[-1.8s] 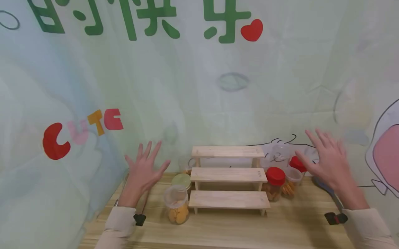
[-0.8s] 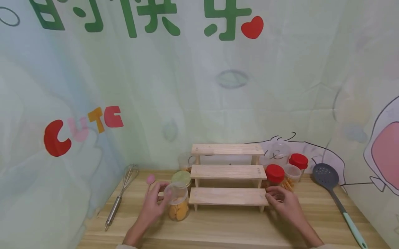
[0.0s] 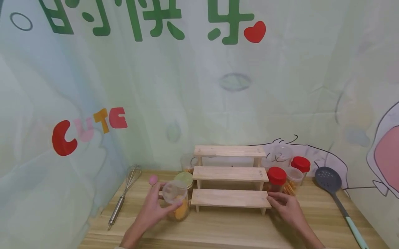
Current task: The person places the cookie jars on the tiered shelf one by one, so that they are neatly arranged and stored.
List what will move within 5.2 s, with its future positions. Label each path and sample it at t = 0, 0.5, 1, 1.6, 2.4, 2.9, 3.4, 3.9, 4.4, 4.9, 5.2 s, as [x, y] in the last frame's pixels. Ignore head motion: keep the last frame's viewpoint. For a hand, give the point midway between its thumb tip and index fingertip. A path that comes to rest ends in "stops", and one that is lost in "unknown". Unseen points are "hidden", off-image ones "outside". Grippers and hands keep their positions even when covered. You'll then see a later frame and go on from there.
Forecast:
clear wide cookie jar: [177, 200] [187, 179] [208, 166] [234, 153] [243, 143] [247, 140] stops
left hand: [170, 190] [179, 172] [202, 159] [227, 145] [234, 144] [237, 145] [238, 144] [236, 147] [213, 161] [184, 168] [179, 177]

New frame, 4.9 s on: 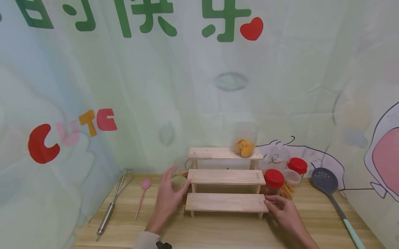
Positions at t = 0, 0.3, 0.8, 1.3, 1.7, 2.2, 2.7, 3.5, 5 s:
gold-lidded glass cookie jar: [178, 188] [178, 189] [178, 190] [175, 187] [171, 179] [182, 161] [208, 146] [221, 145] [224, 143]
left hand: [178, 172] [173, 181] [174, 185] [170, 182] [166, 174] [179, 157] [202, 141] [213, 142] [199, 150]

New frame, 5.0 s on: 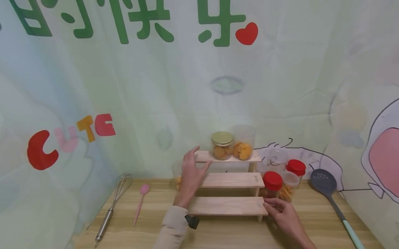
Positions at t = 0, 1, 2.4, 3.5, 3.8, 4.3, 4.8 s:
clear wide cookie jar: [179, 176] [181, 176] [174, 181] [173, 154] [176, 143] [193, 144] [197, 145]
left hand: [198, 153] [175, 163] [166, 173] [167, 151] [170, 141] [185, 135] [188, 144]

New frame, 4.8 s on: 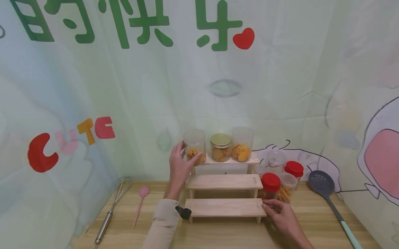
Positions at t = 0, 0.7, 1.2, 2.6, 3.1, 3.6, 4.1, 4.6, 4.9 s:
red-lidded cookie jar: [269, 188] [269, 188] [269, 188] [269, 188] [269, 189] [272, 182] [271, 172] [237, 172] [221, 170]
left hand: [187, 146] [192, 151] [191, 153] [184, 197] stops
right hand: [254, 202] [253, 202] [253, 202] [261, 178] [259, 177] [264, 170] [263, 159] [228, 160] [212, 159]

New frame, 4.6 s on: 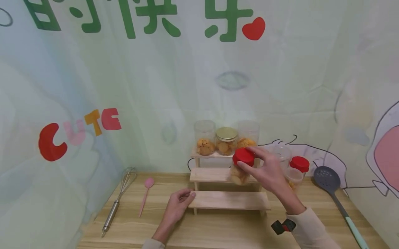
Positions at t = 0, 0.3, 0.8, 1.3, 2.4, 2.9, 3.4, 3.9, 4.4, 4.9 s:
red-lidded cookie jar: [242, 166] [226, 164] [211, 163] stops
narrow translucent-lidded cookie jar: [292, 183] [292, 183] [292, 183] [292, 183] [292, 183] [291, 183] [291, 183] [291, 181] [291, 175] [286, 169]
right hand: [234, 155] [217, 153] [201, 151] [199, 151] [277, 167] [285, 173] [284, 175] [284, 171] [284, 166] [277, 158]

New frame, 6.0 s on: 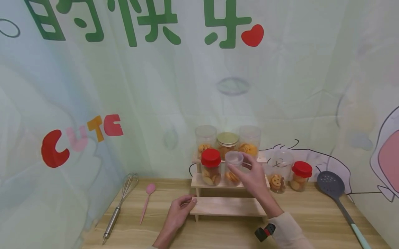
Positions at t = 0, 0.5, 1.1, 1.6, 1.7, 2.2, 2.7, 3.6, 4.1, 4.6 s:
red-lidded cookie jar: [300, 176] [300, 176] [300, 176] [300, 176] [300, 176] [300, 175] [301, 176] [306, 183] [296, 179] [272, 174]
right hand: [225, 159] [224, 158] [242, 163] [282, 168] [288, 168] [295, 166] [295, 168] [301, 173] [290, 169] [267, 162]

